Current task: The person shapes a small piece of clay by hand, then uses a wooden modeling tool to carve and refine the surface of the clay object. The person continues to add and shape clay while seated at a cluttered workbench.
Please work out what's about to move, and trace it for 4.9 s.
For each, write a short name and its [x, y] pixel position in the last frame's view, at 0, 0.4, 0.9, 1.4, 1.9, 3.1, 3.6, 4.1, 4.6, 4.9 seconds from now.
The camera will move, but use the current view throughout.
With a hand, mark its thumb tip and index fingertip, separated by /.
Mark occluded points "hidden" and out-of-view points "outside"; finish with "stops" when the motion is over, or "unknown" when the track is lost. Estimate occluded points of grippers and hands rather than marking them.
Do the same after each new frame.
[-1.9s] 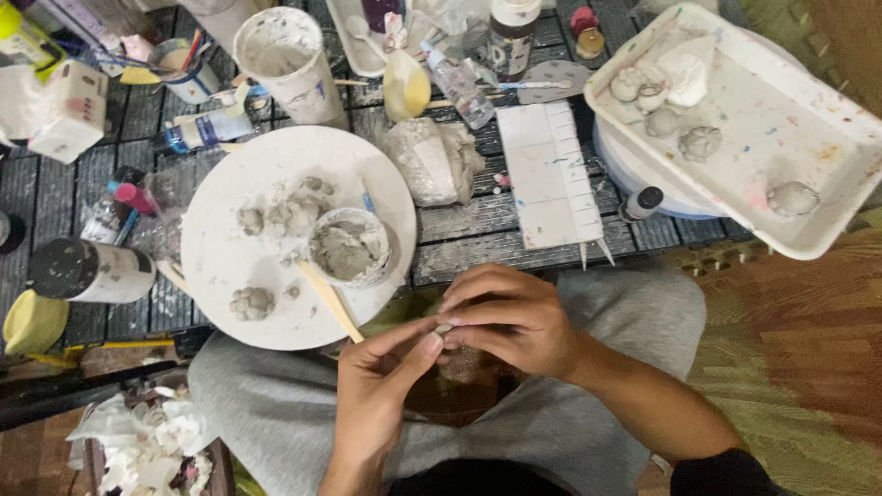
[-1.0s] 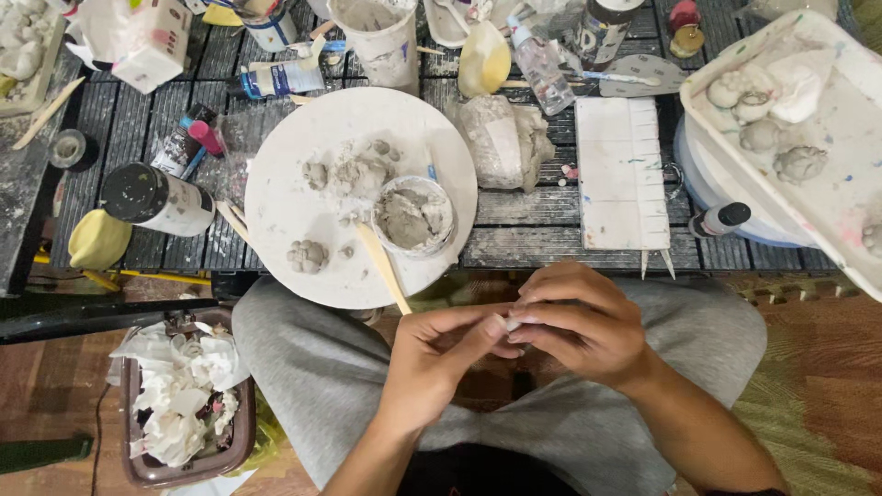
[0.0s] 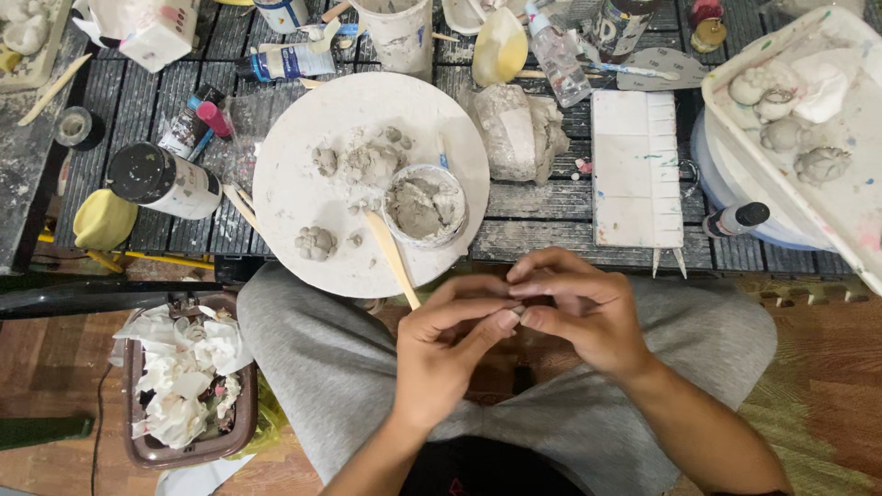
small gray clay piece: [518, 311] [515, 324] [523, 323] [519, 303] [530, 307] [533, 306] [527, 324] [520, 320] [524, 344] [524, 349]
left hand: [507, 319]/[512, 302] [512, 336]/[512, 313] [516, 333]/[521, 312] [499, 305]/[510, 298] [515, 308]/[517, 296] [530, 316]/[533, 288] [521, 333]/[521, 314] [516, 339]/[510, 300] [519, 346]/[517, 334] [518, 358]/[514, 343]
right hand: [530, 321]/[524, 295] [526, 329]/[517, 305] [530, 337]/[518, 301] [534, 324]/[538, 297] [537, 326]/[544, 302] [542, 302]/[539, 298] [541, 322]/[535, 316] [533, 329]/[530, 313] [529, 359]/[536, 331] [528, 366]/[529, 337]

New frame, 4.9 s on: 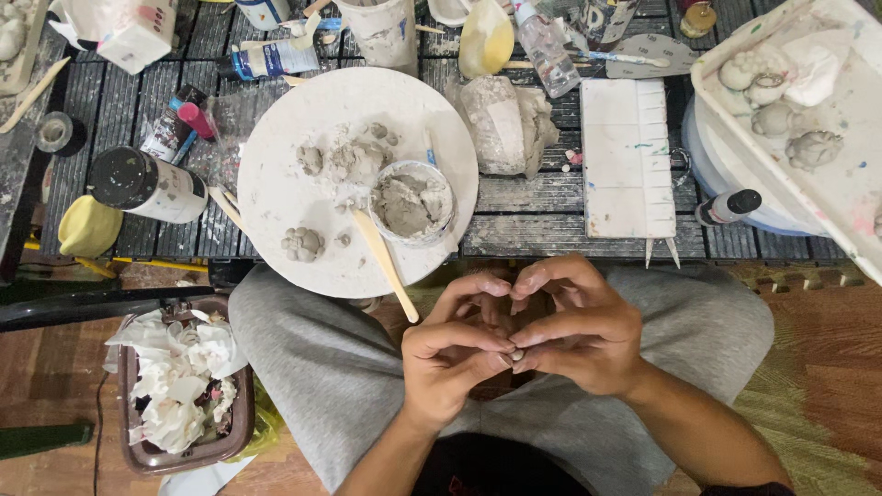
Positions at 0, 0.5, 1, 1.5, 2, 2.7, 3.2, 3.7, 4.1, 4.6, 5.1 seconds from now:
small gray clay piece: [517, 354] [503, 333] [516, 333] [479, 327] [446, 344] [454, 349] [458, 345] [462, 350] [466, 352] [474, 364] [466, 345]
lobed gray clay sculpture: [302, 244] [302, 244] [302, 244] [302, 244] [419, 336] [427, 331] [438, 333] [442, 340] [441, 341] [439, 343] [445, 333]
left hand: [511, 364]/[507, 349] [482, 326]/[490, 328] [304, 291]/[254, 242] [327, 284]/[295, 245] [433, 370]/[433, 301] [434, 361]/[443, 309] [446, 356]/[455, 311] [439, 353]/[454, 311] [441, 353]/[456, 310] [454, 371]/[458, 315] [438, 342]/[451, 304]
right hand: [522, 371]/[522, 342] [505, 348]/[509, 322] [519, 339]/[519, 316] [491, 335]/[481, 315] [457, 358]/[454, 334] [464, 361]/[458, 339] [463, 366]/[462, 337] [472, 362]/[470, 340] [480, 365]/[473, 343] [475, 375]/[476, 355] [477, 365]/[481, 341]

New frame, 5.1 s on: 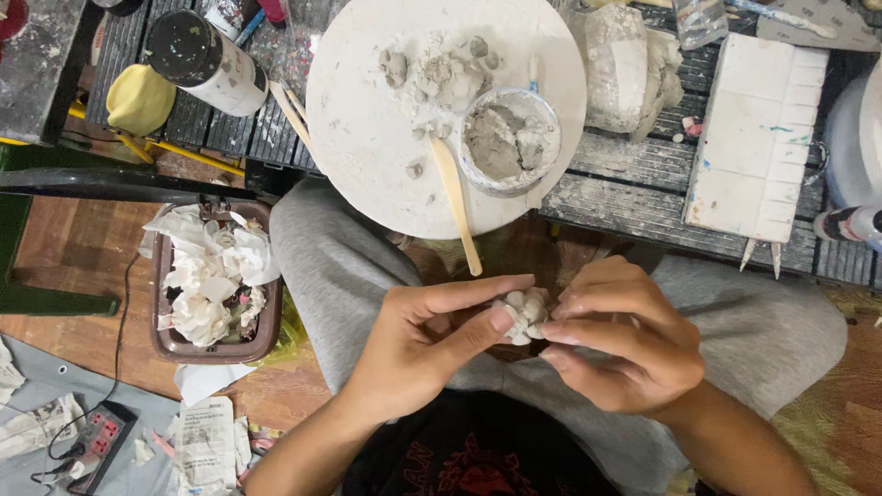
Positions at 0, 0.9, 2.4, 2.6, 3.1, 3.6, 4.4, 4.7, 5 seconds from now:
small gray clay piece: [536, 331] [546, 339] hidden hidden hidden hidden [581, 334] hidden hidden
lobed gray clay sculpture: [521, 316] [531, 324] [535, 341] [536, 342] [539, 349] [544, 348] [527, 325] [519, 313] [519, 315]
left hand: [504, 320]/[524, 280] [520, 333]/[532, 289] [524, 364]/[544, 308] [523, 374]/[546, 304] [534, 390]/[547, 316] [539, 391]/[543, 311] [525, 362]/[525, 287] [533, 354]/[517, 266] [537, 349]/[514, 274]
right hand: [542, 354]/[558, 332] [542, 358]/[564, 339] [556, 419]/[575, 375] [561, 418]/[571, 371] [559, 396]/[577, 371] [561, 385]/[579, 354] [582, 345]/[594, 326] [592, 315]/[609, 287] [591, 314]/[596, 301]

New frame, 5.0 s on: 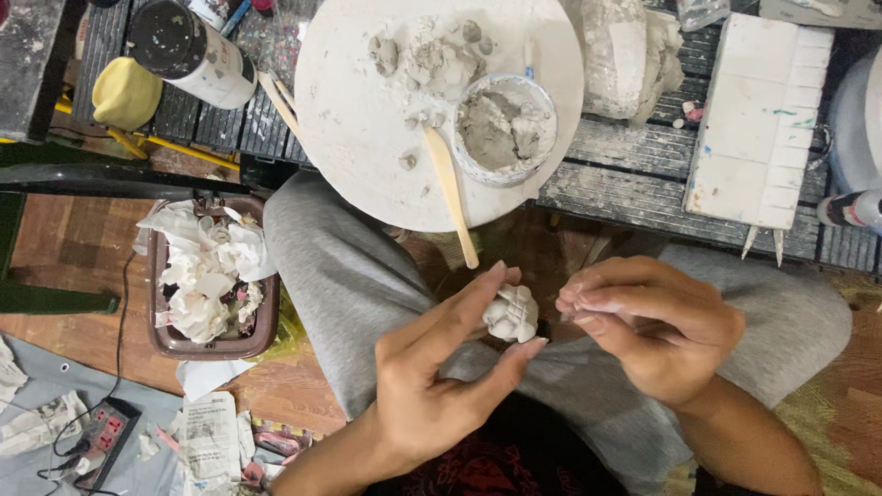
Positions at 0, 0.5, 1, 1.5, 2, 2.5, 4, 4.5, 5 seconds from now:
small gray clay piece: hidden hidden hidden [559, 346] [539, 344] [526, 337] hidden hidden hidden
lobed gray clay sculpture: [510, 313] [518, 318] [522, 324] [524, 327] [519, 321] [514, 314] [525, 380] [530, 356] [528, 354]
left hand: [530, 347]/[503, 271] [533, 357]/[524, 297] [528, 371]/[526, 309] [511, 351]/[525, 313] [516, 350]/[523, 310] [511, 329]/[515, 288] [507, 385]/[543, 355] [521, 391]/[549, 328] [517, 389]/[545, 331]
right hand: [586, 310]/[590, 296] [564, 333]/[577, 313] [562, 345]/[585, 331] [555, 372]/[569, 362] [535, 366]/[563, 352] [527, 357]/[554, 353] [544, 436]/[560, 355] [538, 394]/[562, 374] [542, 389]/[561, 371]

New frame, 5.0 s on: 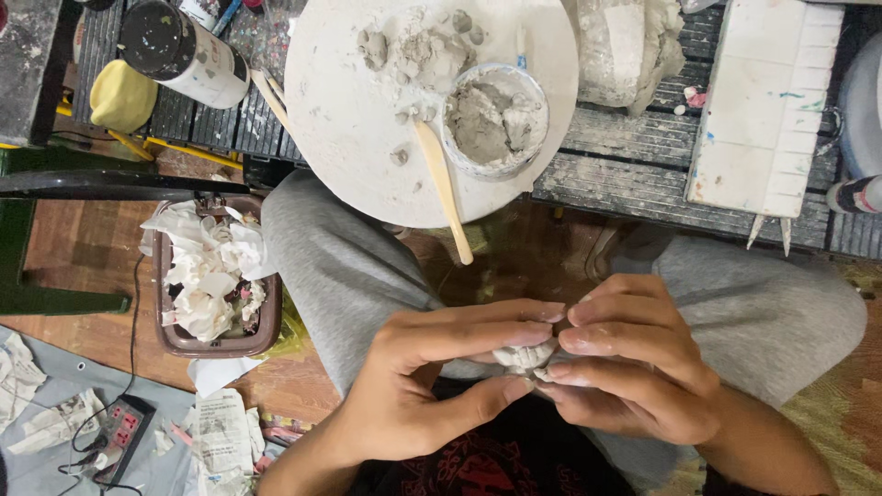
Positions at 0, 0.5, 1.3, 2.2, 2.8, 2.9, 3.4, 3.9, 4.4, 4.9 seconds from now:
lobed gray clay sculpture: [525, 353] [525, 353] [528, 337] [521, 380] [517, 376] [520, 385] [518, 387] [524, 366] [535, 386] [533, 381]
left hand: [513, 388]/[540, 329] [513, 388]/[545, 337] [510, 383]/[520, 296] [520, 407]/[507, 340] [527, 400]/[536, 394] [530, 405]/[536, 399] [518, 424]/[520, 372] [525, 394]/[527, 339] [529, 421]/[533, 346] [524, 416]/[537, 339]
right hand: [542, 388]/[560, 370] [547, 390]/[564, 375] [543, 379]/[565, 351] [544, 396]/[559, 384] [552, 398]/[556, 368] [564, 407]/[575, 372] [547, 483]/[550, 377] [529, 409]/[544, 356] [541, 423]/[560, 371] [532, 412]/[547, 370]

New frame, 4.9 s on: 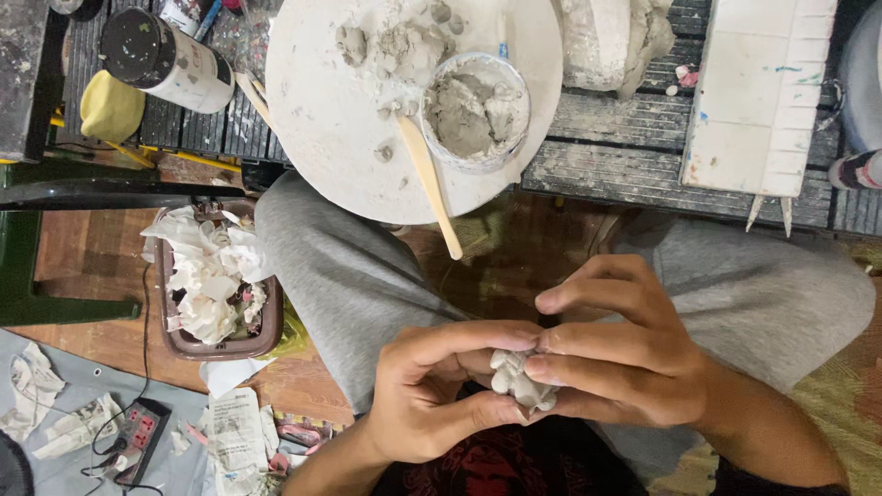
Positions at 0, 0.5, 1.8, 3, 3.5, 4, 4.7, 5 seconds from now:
lobed gray clay sculpture: [522, 379] [523, 365] [503, 375] [525, 391] [492, 374] [494, 374] [504, 335] [514, 338]
left hand: [514, 415]/[525, 336] [497, 397]/[519, 327] [505, 416]/[509, 333] [512, 429]/[531, 357] [468, 359]/[514, 353] [468, 369]/[519, 356] [491, 363]/[505, 305] [498, 367]/[506, 312]
right hand: [524, 410]/[535, 367] [530, 414]/[548, 347] [540, 427]/[540, 386] [549, 435]/[548, 321] [508, 447]/[516, 337] [507, 404]/[514, 343] [516, 380]/[525, 366] [521, 385]/[529, 372]

